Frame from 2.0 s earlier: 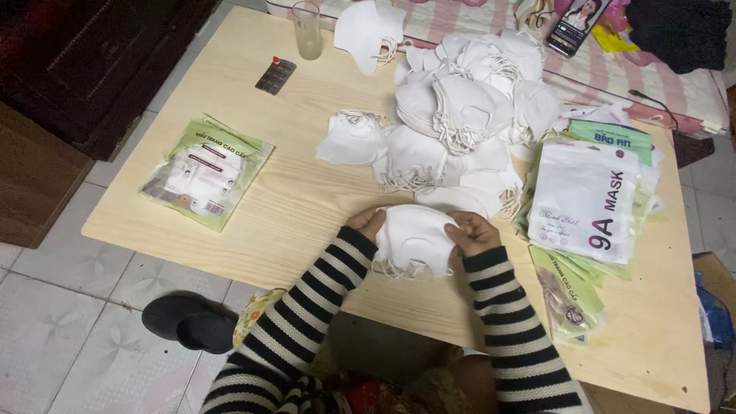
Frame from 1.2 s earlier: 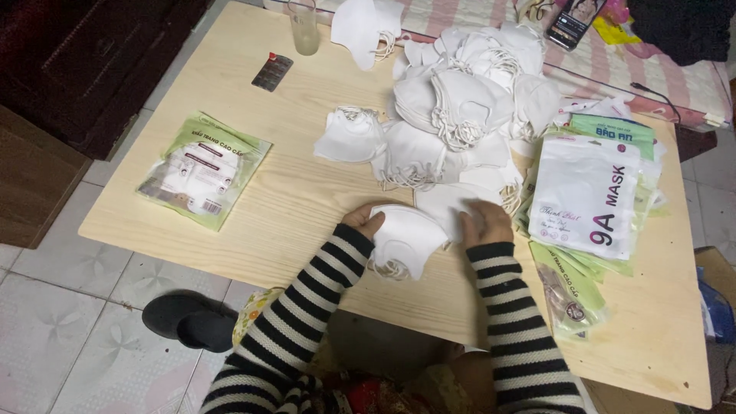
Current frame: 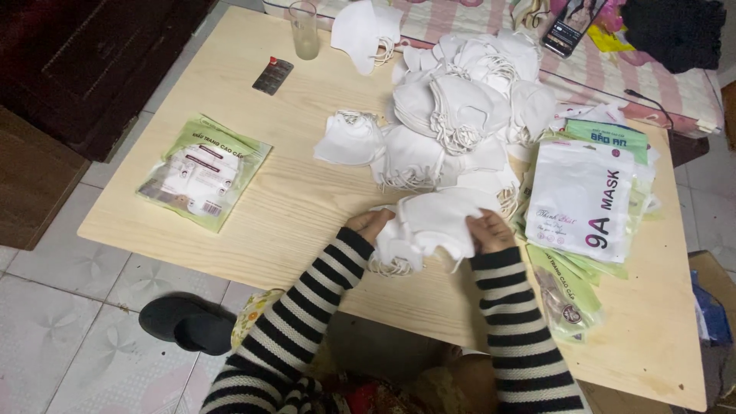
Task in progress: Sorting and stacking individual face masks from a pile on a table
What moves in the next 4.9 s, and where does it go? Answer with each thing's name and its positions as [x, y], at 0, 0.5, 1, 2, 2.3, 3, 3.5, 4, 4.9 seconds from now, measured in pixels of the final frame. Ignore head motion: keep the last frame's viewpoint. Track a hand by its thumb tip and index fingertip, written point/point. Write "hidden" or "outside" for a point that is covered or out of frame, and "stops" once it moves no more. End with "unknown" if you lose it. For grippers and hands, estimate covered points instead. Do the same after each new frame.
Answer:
stack of white face masks: [397, 245] [401, 242] [404, 239] [401, 243] [407, 250] [407, 251] [345, 183] [266, 144] [380, 221]
small pile of white face masks: [351, 138] [351, 138] [351, 138] [351, 138] [351, 138] [351, 138] [351, 138] [342, 133] [452, 232]
white face mask: [439, 222] [421, 230] [407, 233] hidden hidden hidden hidden hidden hidden
left hand: [386, 212]/[391, 215] [381, 200]/[391, 210] [388, 208]/[392, 217] [387, 215]/[388, 229] [396, 217]/[395, 232] [398, 219]/[399, 236] [331, 182]/[323, 182] [227, 140]/[241, 156] [360, 196]/[361, 192]
right hand: [471, 217]/[477, 211] [457, 226]/[460, 223] [441, 221]/[442, 217] [420, 258]/[423, 242] [418, 248]/[428, 222] [424, 237]/[432, 235] [410, 220]/[413, 212] [348, 148]/[363, 163] [463, 218]/[471, 201]

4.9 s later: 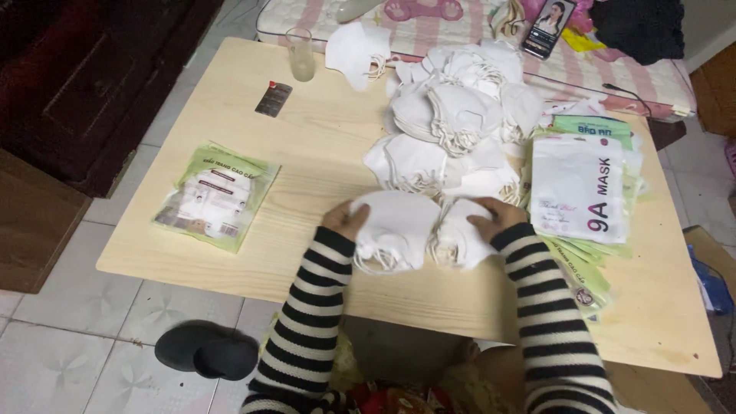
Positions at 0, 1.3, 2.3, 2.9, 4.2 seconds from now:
stack of white face masks: [393, 231] [416, 259] [432, 254] [430, 267] [421, 268]
small pile of white face masks: [462, 233] [479, 218] stops
left hand: [371, 208]/[370, 204] [412, 233]/[414, 233] [416, 233]/[415, 210] [415, 252]/[418, 236] [415, 245]/[411, 247]
right hand: [470, 218]/[476, 201] [432, 233]/[426, 224] [502, 295]/[475, 263] [498, 224]/[506, 210] [441, 251]/[442, 245]

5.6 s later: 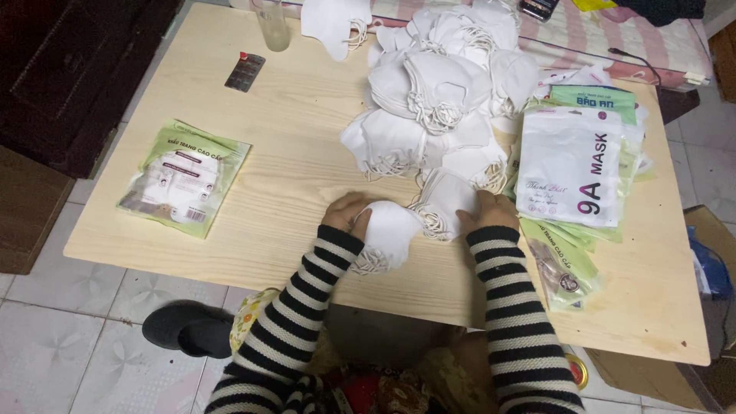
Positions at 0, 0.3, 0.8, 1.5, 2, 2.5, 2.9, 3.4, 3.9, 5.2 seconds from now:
white face mask: [449, 200] [447, 202] [426, 227] [397, 233] hidden hidden hidden hidden hidden hidden
white face mask: hidden hidden hidden [448, 199] [448, 199] [448, 199] [449, 199] [442, 213] [396, 238] hidden
white face mask: hidden hidden hidden hidden hidden hidden hidden hidden [454, 196] [468, 206]
left hand: [367, 207]/[371, 203] [372, 208]/[377, 204] [376, 211]/[384, 209] [377, 210]/[384, 207] [376, 208]/[382, 207] [375, 210]/[381, 209] [374, 208]/[380, 206] [375, 207]/[381, 205] [384, 216]/[391, 213] [374, 212]/[380, 208]
right hand: [462, 213]/[481, 195] [468, 209]/[475, 197] [444, 209]/[453, 199] [445, 205]/[449, 197] [461, 214]/[477, 198] [461, 212]/[478, 191] [460, 215]/[473, 207] [451, 222]/[455, 208] [410, 240]/[417, 232] [509, 189]/[513, 184]

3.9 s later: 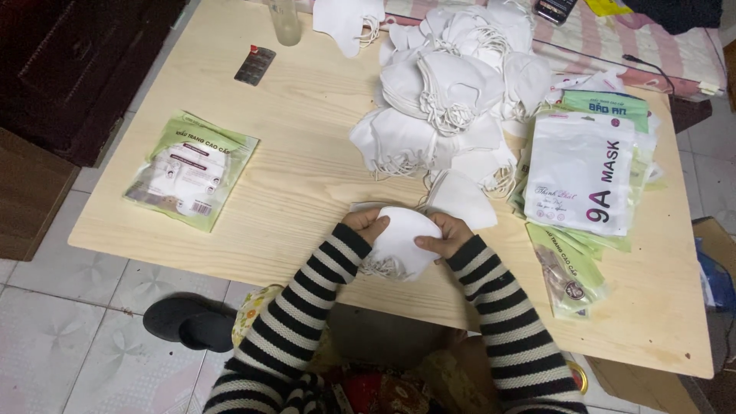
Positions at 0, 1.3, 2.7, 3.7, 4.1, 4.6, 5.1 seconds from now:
white face mask: [462, 199] [476, 210] [403, 235] hidden hidden hidden hidden
white face mask: hidden hidden [458, 200] [436, 221] [406, 232] stops
left hand: [390, 217]/[397, 213] [381, 212]/[387, 208] [385, 216]/[390, 209] [380, 214]/[387, 209] [379, 204]/[386, 204] [382, 206]/[388, 207] [376, 203]/[385, 206]
right hand: [416, 241]/[423, 233] [519, 194]/[523, 189] [468, 217]/[488, 196] [451, 206]/[465, 193] [435, 220]/[444, 214] [431, 217]/[441, 213] [426, 223]/[434, 219]

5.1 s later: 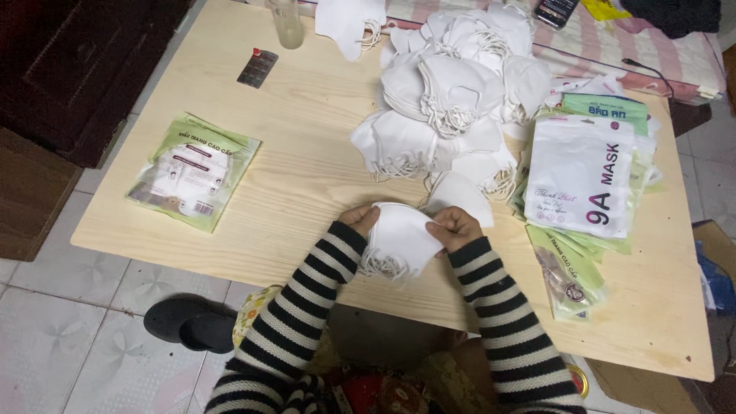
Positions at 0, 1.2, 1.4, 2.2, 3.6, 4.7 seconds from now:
white face mask: [460, 195] [460, 195] [458, 199] [404, 232] [391, 234] hidden
right hand: [427, 224]/[435, 221] [465, 218]/[478, 205] [468, 217]/[471, 211] [432, 232]/[433, 220] [465, 214]/[485, 195] [427, 219]/[434, 210]

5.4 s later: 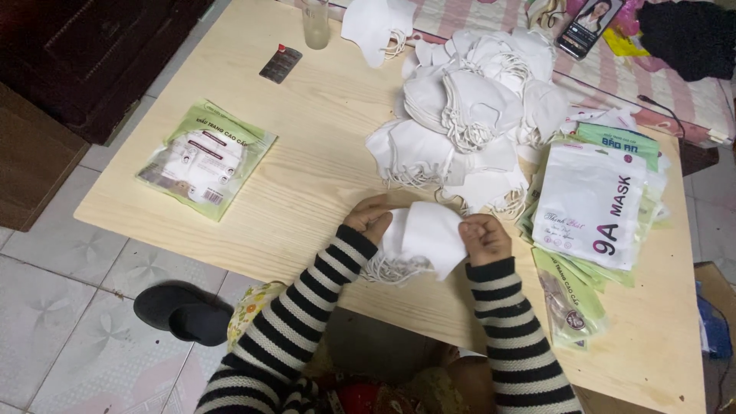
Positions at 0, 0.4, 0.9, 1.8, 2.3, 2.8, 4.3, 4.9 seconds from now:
stack of white face masks: [403, 250] [407, 248] [391, 246] [465, 217] stops
thin bunch of white face masks: [425, 237] [414, 242] [350, 191] [405, 236] [401, 232] [396, 241] [405, 244] [405, 243]
white face mask: hidden hidden hidden [475, 214] [476, 216] [423, 247] [411, 241] [410, 240]
left hand: [389, 209]/[395, 206] [405, 216]/[410, 211] [322, 178]/[326, 175] [381, 209]/[383, 202] [383, 210]/[390, 202] [396, 217]/[399, 210] stops
right hand: [466, 224]/[468, 221] [443, 226]/[447, 224] [400, 241]/[424, 214] [482, 223]/[501, 203] [494, 213]/[504, 212] [443, 236]/[451, 231] [474, 225]/[510, 202] [498, 219]/[502, 218]

